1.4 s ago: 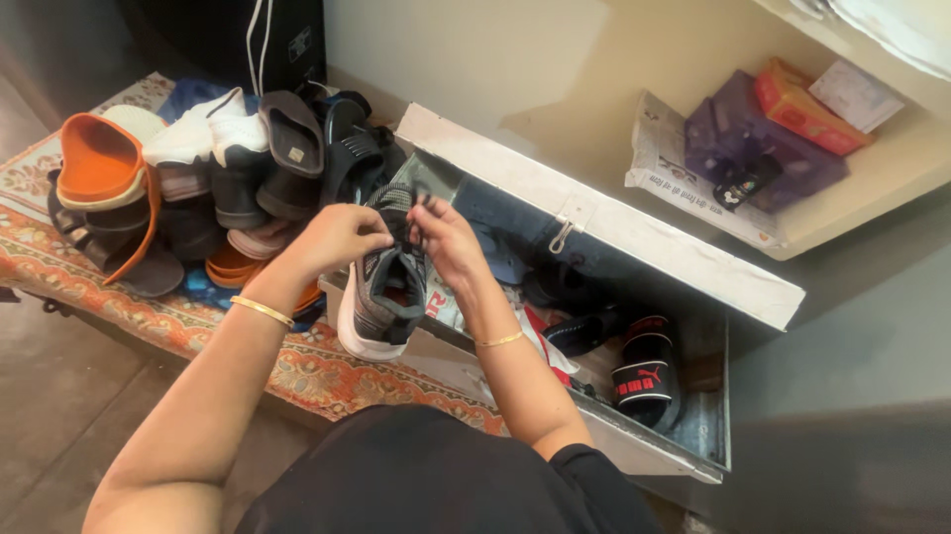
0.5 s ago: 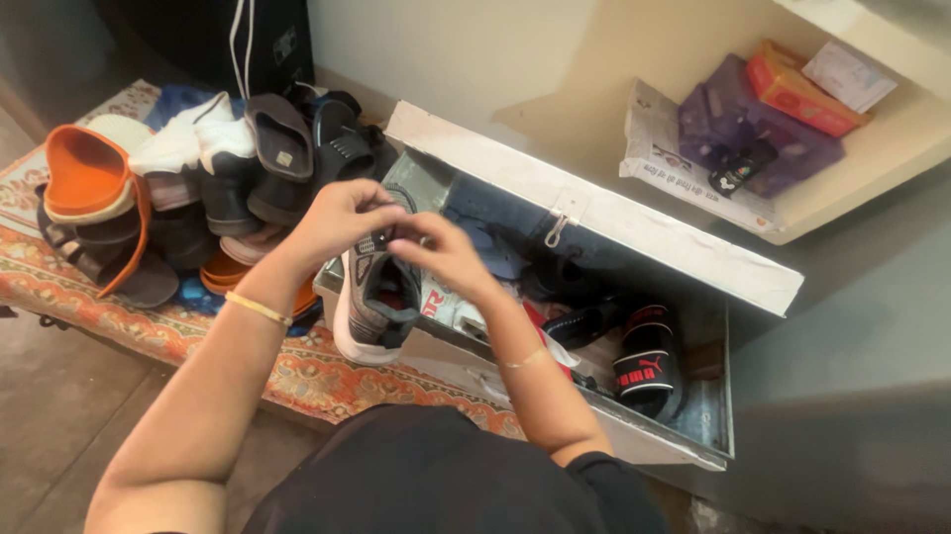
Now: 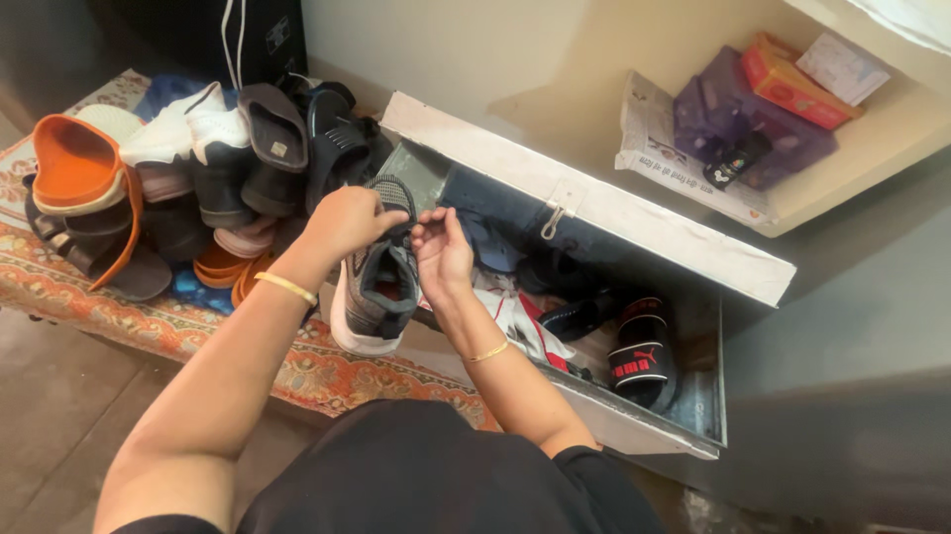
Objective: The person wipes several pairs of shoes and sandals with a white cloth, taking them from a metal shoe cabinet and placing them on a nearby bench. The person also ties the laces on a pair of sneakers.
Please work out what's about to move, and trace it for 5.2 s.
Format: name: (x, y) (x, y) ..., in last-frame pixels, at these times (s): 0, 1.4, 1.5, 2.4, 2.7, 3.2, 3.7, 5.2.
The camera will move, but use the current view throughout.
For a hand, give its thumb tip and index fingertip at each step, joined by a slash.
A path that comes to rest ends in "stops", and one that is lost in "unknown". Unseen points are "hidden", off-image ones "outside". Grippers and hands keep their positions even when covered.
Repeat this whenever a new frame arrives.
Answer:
grey sneaker with white sole: (376, 277) (394, 277) (397, 276) (390, 273) (396, 275) (392, 271) (392, 273) (390, 263)
left hand: (405, 224)/(377, 224) (417, 197)/(417, 198) (417, 194)/(417, 195) (410, 143)/(409, 133) (420, 203)/(402, 171) (375, 189)/(368, 191) (400, 227)/(409, 212) (365, 219)/(364, 213)
right hand: (454, 212)/(439, 221) (460, 192)/(451, 202) (437, 225)/(442, 230) (394, 221)/(398, 224) (409, 206)/(401, 222) (408, 210)/(416, 223) (415, 206)/(417, 207) (439, 233)/(433, 230)

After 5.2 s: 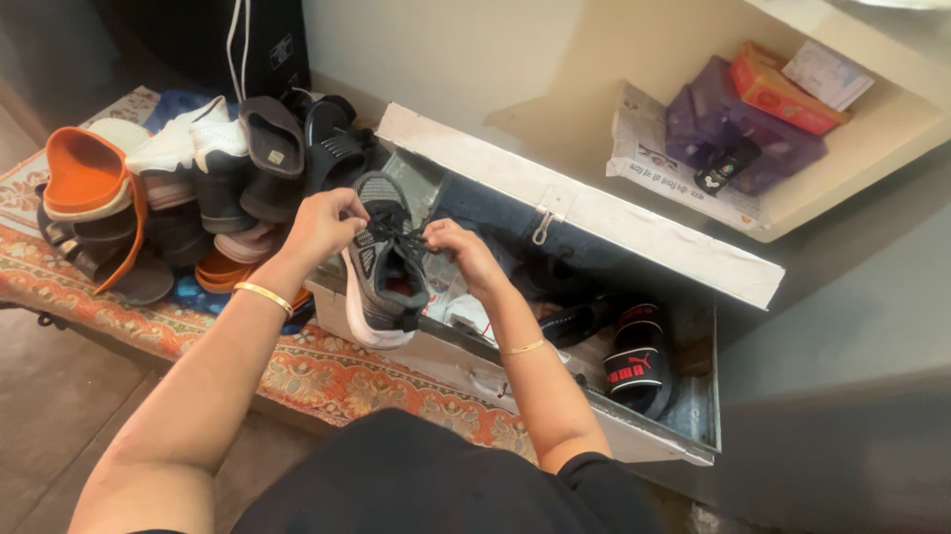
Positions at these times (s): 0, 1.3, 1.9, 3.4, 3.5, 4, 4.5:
left hand: (361, 225)/(360, 218) (376, 207)/(370, 201) (392, 218)/(377, 189) (388, 224)/(389, 218) (390, 224)/(390, 216) (383, 216)/(391, 213) (380, 221)/(359, 184)
right hand: (433, 237)/(427, 235) (403, 207)/(411, 199) (393, 216)/(395, 231) (408, 216)/(408, 196) (410, 214)/(407, 204) (402, 216)/(403, 211) (394, 222)/(396, 215)

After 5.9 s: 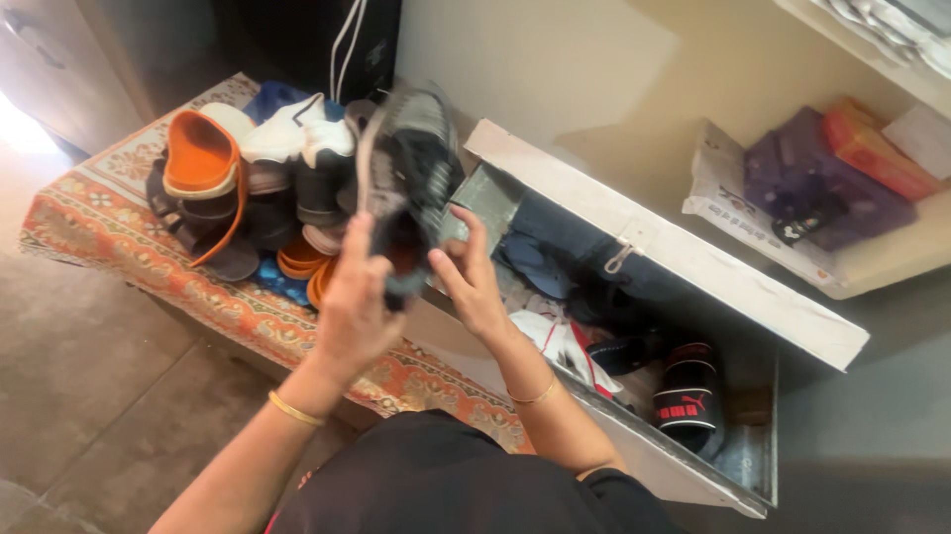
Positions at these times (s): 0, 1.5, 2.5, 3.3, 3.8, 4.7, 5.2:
grey sneaker with white sole: (406, 185) hidden hidden (200, 157) stops
black lace-up sneaker: (606, 304) (606, 304) (601, 328) (478, 286) (463, 266) (429, 320) (424, 311)
white cloth with red trim: (562, 346) (587, 356) (678, 417) (597, 225) (537, 198) (510, 242) (488, 243)
left hand: (406, 290)/(385, 260) (493, 323)/(515, 305) (576, 339)/(574, 327) (455, 331)/(454, 323) (445, 326)/(439, 310) (452, 332)/(442, 329) (448, 341)/(439, 342)
right hand: (433, 258)/(452, 214) (495, 337)/(500, 311) (703, 467)/(682, 432) (498, 265)/(507, 227) (513, 230)/(513, 206) (426, 291)/(405, 284) (423, 298)/(398, 296)

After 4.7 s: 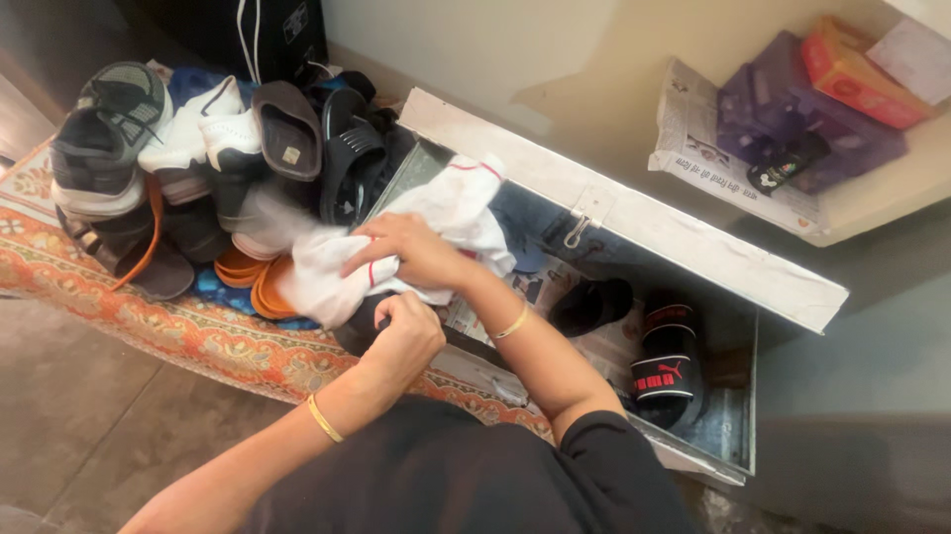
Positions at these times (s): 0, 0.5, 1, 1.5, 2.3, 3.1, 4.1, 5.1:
black lace-up sneaker: (371, 314) (372, 301) (386, 276) (387, 246) (390, 284) (392, 290) (418, 278) (429, 287)
white cloth with red trim: (409, 240) (385, 241) (411, 178) (437, 297) (520, 394) stops
left hand: (409, 319)/(398, 316) (409, 327)/(399, 329) (407, 312)/(391, 311) (427, 307)/(415, 306) (341, 172)/(342, 181) (402, 253)/(408, 242) (340, 189)/(337, 208) (441, 209)/(444, 219)
right hand: (379, 276)/(352, 272) (378, 283)/(348, 284) (404, 191)/(412, 172) (427, 303)/(434, 275) (413, 273)/(417, 247) (450, 222)/(439, 223) (476, 212)/(461, 215) (445, 238)/(454, 199)

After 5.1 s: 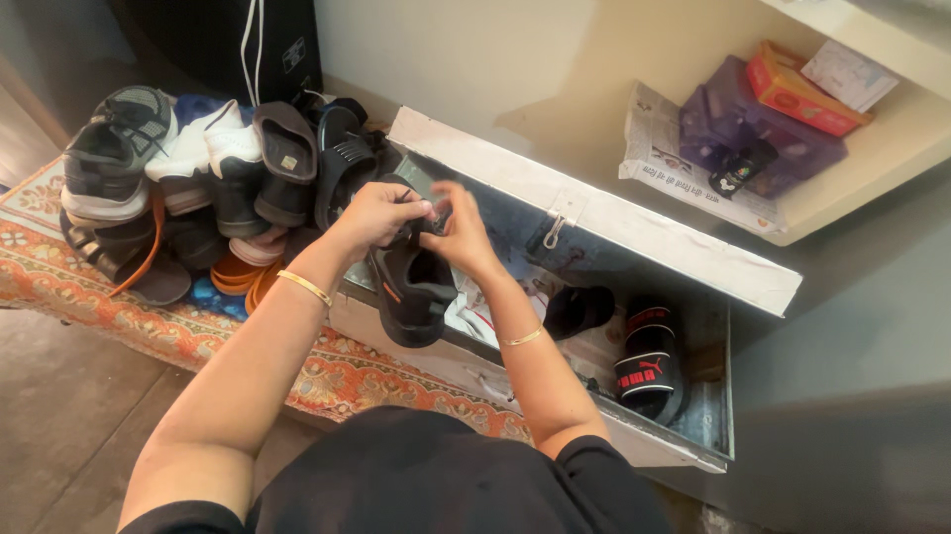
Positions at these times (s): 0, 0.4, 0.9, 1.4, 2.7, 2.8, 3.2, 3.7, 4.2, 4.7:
black lace-up sneaker: (412, 277) (412, 274) (398, 277) (403, 284) (405, 279) (406, 274) (408, 270) (411, 269) (178, 124) (142, 130)
left hand: (424, 204)/(426, 215) (406, 177)/(409, 200) (430, 124)/(431, 156) (419, 247)/(419, 224) (405, 237)/(408, 225) (394, 234)/(391, 209) (379, 240)/(371, 220) (343, 242)/(339, 243) (163, 247)/(171, 247) (151, 274)/(134, 235)
right hand: (427, 234)/(436, 198) (433, 222)/(426, 233) (404, 244)/(411, 245) (419, 226)/(423, 248) (446, 245)/(433, 234) (455, 250)/(444, 241) (460, 260)/(458, 255) (451, 331)/(441, 303) (261, 219)/(228, 185) (157, 180)/(142, 116)

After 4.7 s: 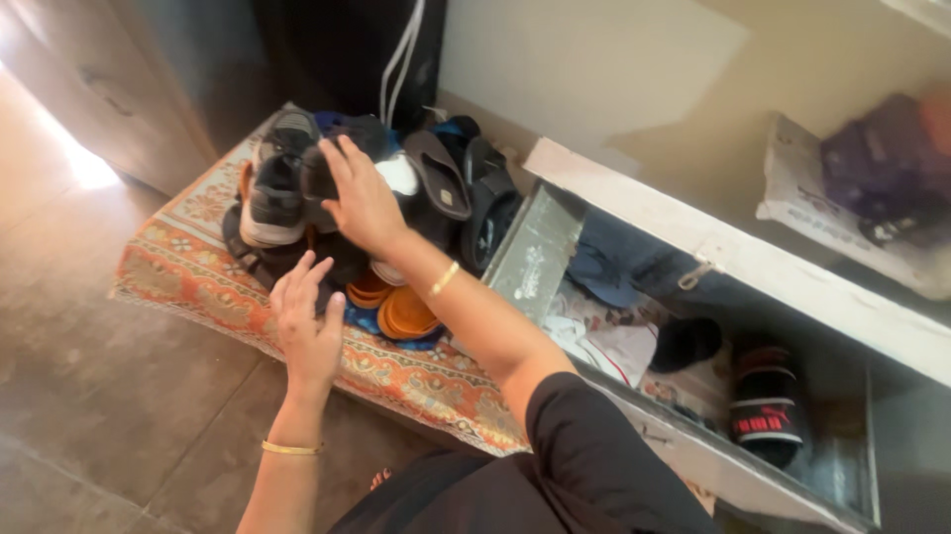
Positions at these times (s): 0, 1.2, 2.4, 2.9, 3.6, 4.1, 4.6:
white cloth with red trim: (602, 350) (602, 350) (602, 350) (602, 350) (536, 341) (564, 357) (655, 246)
light blue flip-flop: (602, 271) (602, 271) (590, 300) (560, 246) (521, 250) (506, 245) (502, 171)
light blue flip-flop: hidden (607, 277) (588, 307) (561, 289) (507, 292) (561, 313) (561, 313)
left hand: (341, 299)/(330, 263) (559, 201)/(560, 206) (564, 312)/(540, 260) (476, 298)/(461, 266) (536, 287)/(503, 222) (495, 209)/(487, 207) (495, 155)/(501, 151)
right hand: (329, 204)/(328, 147) (573, 338)/(576, 323) (603, 316)/(603, 298) (553, 300)/(543, 269) (529, 386)/(502, 352) (569, 339)/(559, 323) (677, 246)/(705, 218)

